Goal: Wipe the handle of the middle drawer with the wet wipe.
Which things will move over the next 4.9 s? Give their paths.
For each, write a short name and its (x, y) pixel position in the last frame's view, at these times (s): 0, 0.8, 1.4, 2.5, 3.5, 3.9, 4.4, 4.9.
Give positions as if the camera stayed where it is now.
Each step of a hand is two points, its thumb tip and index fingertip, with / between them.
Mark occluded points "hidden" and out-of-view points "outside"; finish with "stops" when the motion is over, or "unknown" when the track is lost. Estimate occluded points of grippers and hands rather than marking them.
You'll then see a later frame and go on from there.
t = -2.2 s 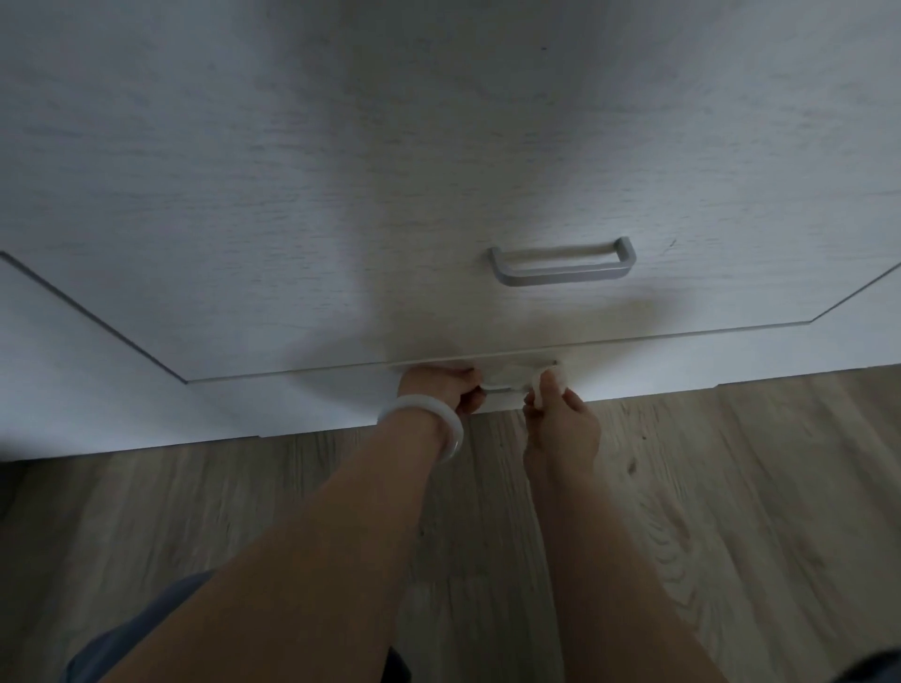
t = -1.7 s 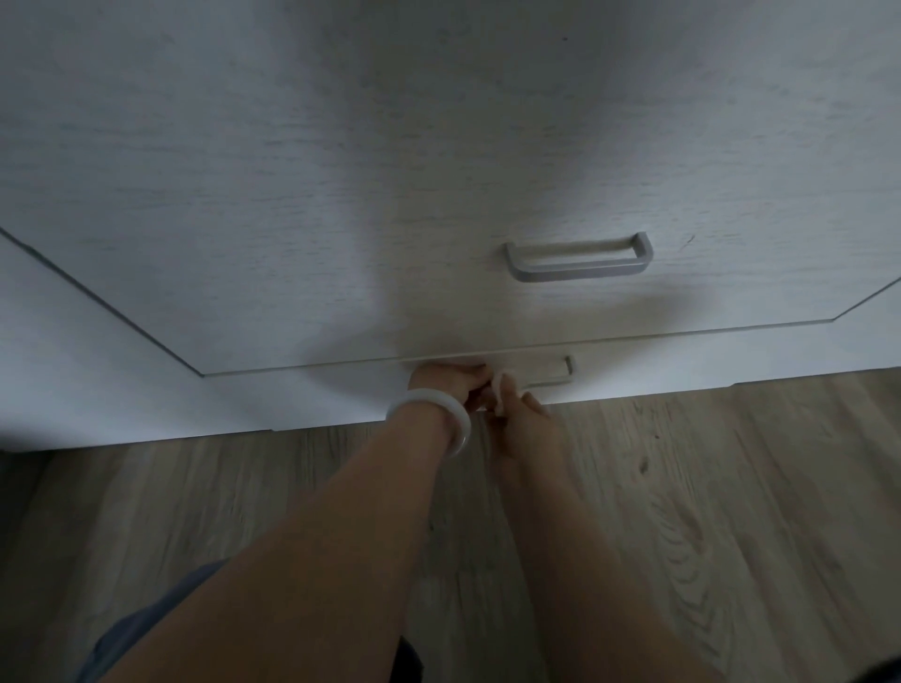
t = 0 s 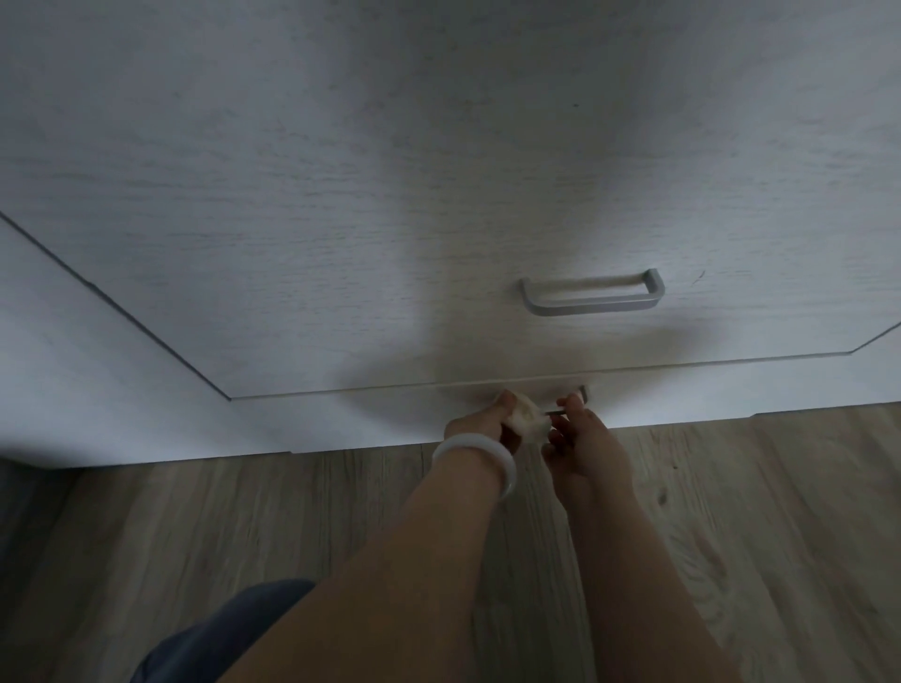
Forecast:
white wet wipe: (527, 417) (521, 416) (538, 428) (557, 403) (586, 403) (588, 397) (553, 412) (528, 415)
left hand: (515, 396)/(509, 413) (508, 401)/(499, 403) (543, 412)/(532, 417) (517, 402)/(515, 402) stops
right hand: (565, 399)/(553, 407) (563, 399)/(554, 407) (545, 408)/(518, 415) (543, 402)/(544, 405) (592, 387)/(591, 407) (590, 382)/(599, 412) (549, 404)/(547, 412) (518, 408)/(515, 414)

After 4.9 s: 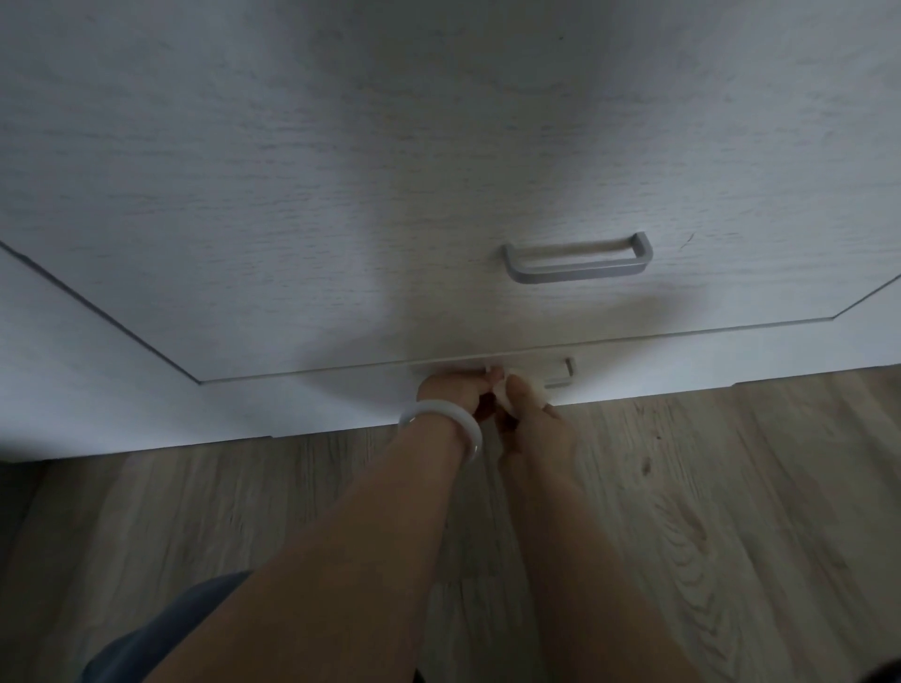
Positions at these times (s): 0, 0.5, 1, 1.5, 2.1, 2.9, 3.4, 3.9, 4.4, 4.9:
white wet wipe: (514, 390) (575, 381) (564, 379) (530, 389) (560, 376) (527, 386) (512, 388) (501, 381) (509, 389) (533, 378)
left hand: (504, 375)/(500, 379) (504, 374)/(497, 381) (503, 372)/(496, 377) (504, 373)/(497, 375) (503, 376)/(496, 378) (504, 372)/(501, 382) (482, 387)/(476, 383) (497, 381)/(488, 393) (498, 373)/(492, 378) (517, 373)/(514, 370)
right hand: (504, 384)/(501, 390) (558, 372)/(564, 377) (549, 371)/(551, 375) (517, 379)/(513, 383) (550, 370)/(553, 373) (514, 375)/(516, 383) (547, 363)/(543, 377) (503, 387)/(497, 390) (553, 367)/(539, 378) (547, 376)/(535, 388)

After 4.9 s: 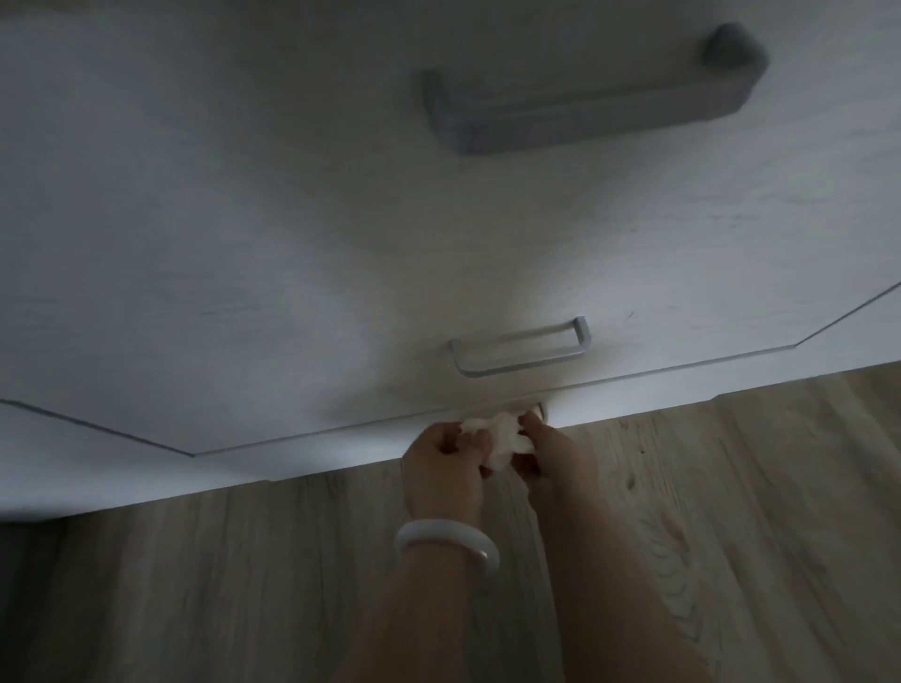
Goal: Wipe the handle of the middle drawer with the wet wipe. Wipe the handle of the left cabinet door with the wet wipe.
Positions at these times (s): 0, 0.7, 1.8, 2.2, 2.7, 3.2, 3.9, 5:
white wet wipe: (498, 438) (456, 597) hidden hidden hidden hidden hidden hidden
left hand: (484, 432)/(479, 432) (441, 598)/(426, 576) unknown
right hand: (520, 418)/(510, 430) (494, 580)/(483, 537) unknown

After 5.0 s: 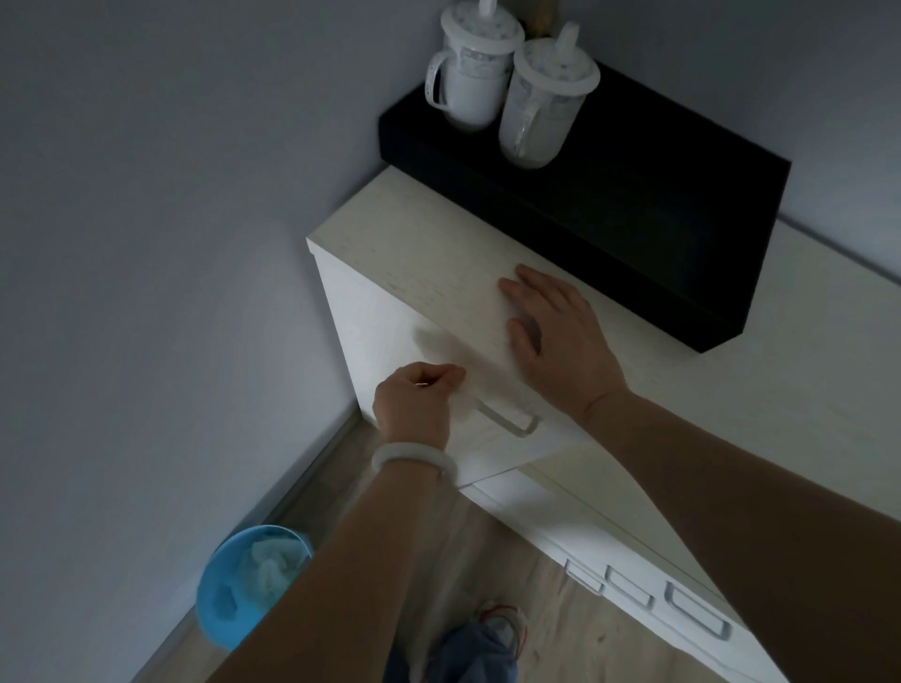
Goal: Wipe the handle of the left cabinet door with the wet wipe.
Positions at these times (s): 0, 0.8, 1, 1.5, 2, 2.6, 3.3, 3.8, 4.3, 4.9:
white wet wipe: (459, 383) (478, 383) (470, 381) (454, 373) (502, 411) (455, 374) (453, 388) (466, 404) (455, 383) (511, 429)
left hand: (460, 368)/(458, 368) (491, 390)/(484, 391) (484, 387)/(476, 388) (479, 384)/(469, 385) (524, 420)/(516, 420) (469, 375)/(453, 373) (462, 381)/(456, 384) (468, 396)/(461, 400) (466, 382)/(455, 390) (512, 416)/(498, 425)

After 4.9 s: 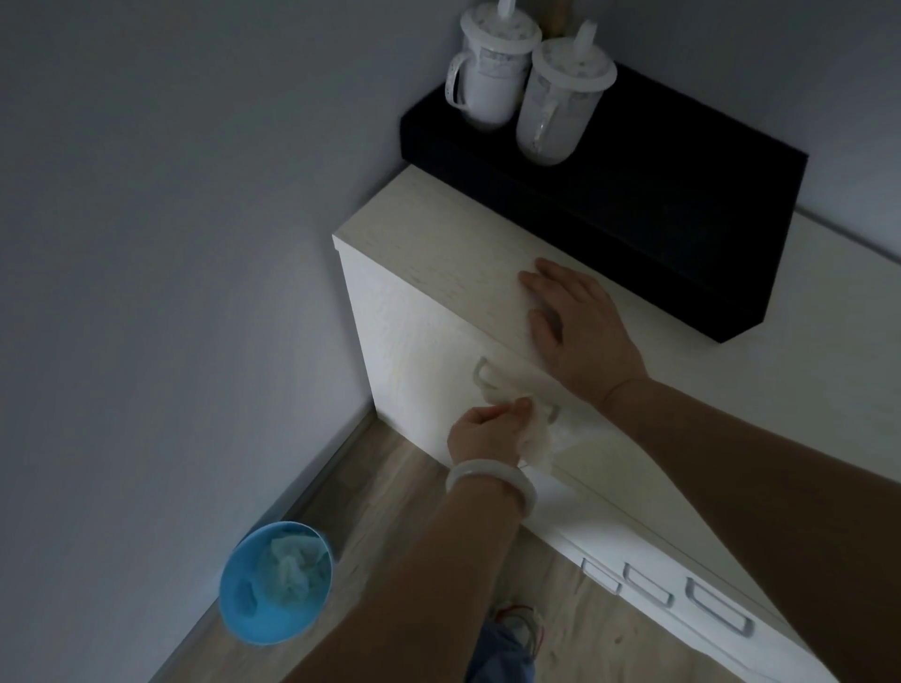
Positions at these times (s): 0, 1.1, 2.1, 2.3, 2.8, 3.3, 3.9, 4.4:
white wet wipe: (532, 418) (537, 378) (530, 403) (551, 393) (503, 405) (556, 417) (535, 408) (529, 405)
left hand: (533, 406)/(520, 414) (549, 416)/(559, 416) (522, 414)/(519, 409) (552, 437)/(549, 436) (498, 420)/(502, 412) (559, 431)/(552, 415) (572, 423)/(549, 398) (554, 423)/(546, 413)

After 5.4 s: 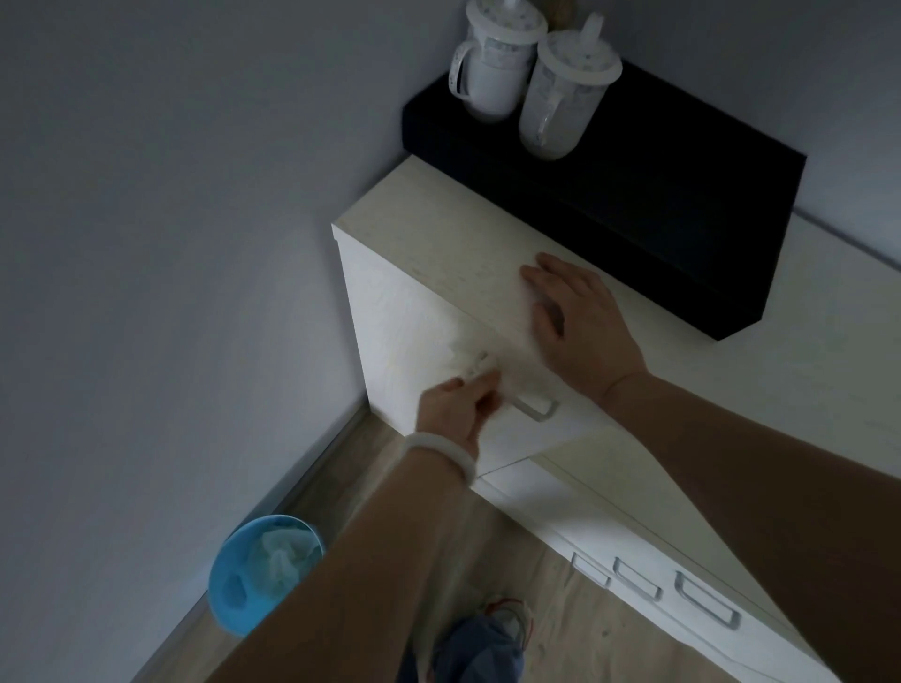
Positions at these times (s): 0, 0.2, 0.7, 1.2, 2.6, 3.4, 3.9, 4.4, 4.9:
white wet wipe: (480, 368) (537, 400) (503, 380) (450, 355) (476, 371) (510, 392) (528, 404) (497, 383) (552, 427)
left hand: (505, 377)/(500, 379) (559, 409)/(555, 417) (517, 387)/(513, 391) (466, 374)/(464, 372) (467, 363)/(468, 362) (498, 395)/(500, 397) (522, 404)/(509, 402) (501, 384)/(495, 379) (558, 437)/(547, 434)

